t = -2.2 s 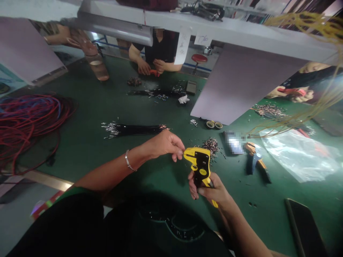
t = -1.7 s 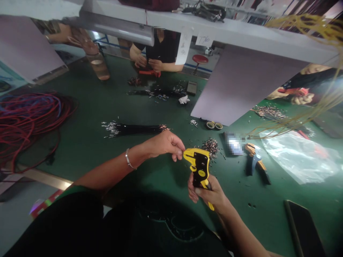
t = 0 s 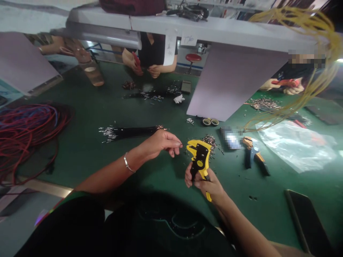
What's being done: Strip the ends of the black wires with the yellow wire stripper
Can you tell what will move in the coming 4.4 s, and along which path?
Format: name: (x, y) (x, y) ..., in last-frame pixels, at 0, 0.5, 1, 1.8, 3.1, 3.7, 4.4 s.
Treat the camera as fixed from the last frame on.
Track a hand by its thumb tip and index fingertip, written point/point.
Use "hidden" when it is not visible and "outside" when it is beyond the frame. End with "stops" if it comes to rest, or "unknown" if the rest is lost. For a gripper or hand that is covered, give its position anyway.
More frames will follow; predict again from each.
yellow and black wire stripper: (201, 160) (208, 155) (212, 152) (206, 154) (219, 151) (220, 150) (208, 154)
short black wire: (182, 147) (186, 152) (192, 163) (192, 166) (192, 162) (192, 157) (190, 153)
left hand: (183, 145)/(182, 148) (186, 152)/(185, 154) (192, 163)/(189, 164) (192, 166)/(192, 168) (192, 162)/(190, 165) (191, 157)/(189, 158) (188, 152)/(187, 152)
right hand: (195, 185)/(190, 171) (200, 179)/(196, 162) (204, 172)/(202, 158) (200, 174)/(198, 160) (208, 172)/(206, 159) (207, 171)/(207, 157) (199, 177)/(196, 160)

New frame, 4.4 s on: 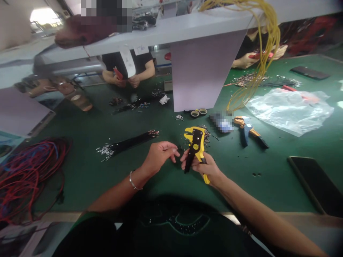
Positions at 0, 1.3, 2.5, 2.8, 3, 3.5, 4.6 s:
yellow and black wire stripper: (197, 146) (197, 145) (197, 145) (197, 146) (196, 147) (196, 148) (189, 158)
short black wire: (180, 150) (181, 149) (186, 144) (188, 146) (188, 148) (188, 149) hidden
left hand: (177, 149)/(177, 149) (177, 149)/(179, 148) (183, 147)/(187, 146) (185, 149)/(188, 148) (187, 150)/(190, 150) (187, 152)/(190, 153) (189, 156)/(189, 158)
right hand: (193, 170)/(187, 155) (192, 167)/(188, 152) (193, 166)/(188, 153) (193, 165)/(190, 159) (193, 166)/(190, 159) (195, 167)/(192, 160) (196, 168)/(194, 155)

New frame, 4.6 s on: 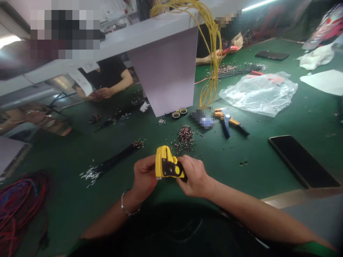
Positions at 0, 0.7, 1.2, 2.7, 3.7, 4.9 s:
yellow and black wire stripper: (170, 166) (169, 165) (188, 144) (199, 146) (198, 160) (189, 156)
short black wire: hidden hidden (169, 156) (178, 176) (183, 161) (175, 155)
left hand: (168, 166)/(168, 168) (167, 167)/(166, 166) (167, 155)/(166, 154) (178, 172)/(174, 176) (182, 161)/(180, 166) (173, 157)/(174, 157)
right hand: (180, 175)/(174, 162) (181, 172)/(176, 166) (184, 159)/(184, 152) (203, 178)/(191, 161) (206, 192)/(191, 174) (194, 186)/(182, 169)

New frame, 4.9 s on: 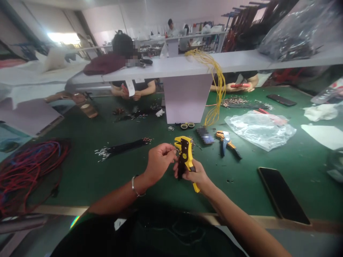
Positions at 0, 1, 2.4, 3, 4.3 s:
yellow and black wire stripper: (186, 155) (180, 150) (180, 151) (185, 153) (185, 153)
right hand: (184, 177)/(178, 163) (177, 169)/(175, 164) (177, 166)/(176, 162) (177, 168)/(179, 166) (184, 166)/(182, 163)

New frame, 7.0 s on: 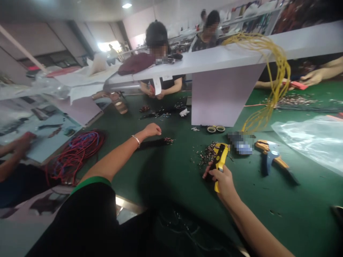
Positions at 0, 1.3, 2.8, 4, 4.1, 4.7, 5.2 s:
yellow and black wire stripper: (220, 159) (219, 160) (219, 160) (225, 151) (225, 150) (217, 155) (215, 155)
short black wire: hidden hidden hidden (193, 162) (193, 161) (195, 145) (195, 147)
left hand: (160, 134)/(161, 133) (149, 140)/(150, 139) (143, 147)/(148, 144) (189, 163)/(191, 165) (189, 162)/(191, 165) (190, 146)/(194, 148) (189, 148)/(194, 150)
right hand: (210, 170)/(211, 164) (210, 171)/(211, 165) (209, 172)/(210, 165) (219, 169)/(212, 156) (220, 168)/(213, 155) (208, 174)/(206, 159) (206, 174)/(204, 160)

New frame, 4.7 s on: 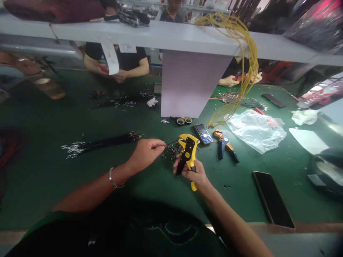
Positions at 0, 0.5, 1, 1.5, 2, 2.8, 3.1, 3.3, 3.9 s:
yellow and black wire stripper: (189, 152) (187, 153) (186, 157) (190, 154) (180, 159) (179, 161) stops
short black wire: (168, 144) (168, 146) (164, 143) (163, 148) (171, 155) (168, 160) stops
left hand: (163, 147)/(167, 147) (162, 149)/(167, 150) (159, 144)/(163, 145) (158, 149)/(162, 151) (171, 159)/(175, 160) (172, 164)/(178, 164) (173, 164)/(178, 165) stops
right hand: (182, 174)/(179, 158) (181, 175)/(177, 159) (185, 183)/(175, 164) (184, 177)/(178, 160) (183, 175)/(181, 157) (182, 175)/(183, 156) (182, 175)/(183, 156) (182, 175)/(182, 158) (182, 175)/(182, 164)

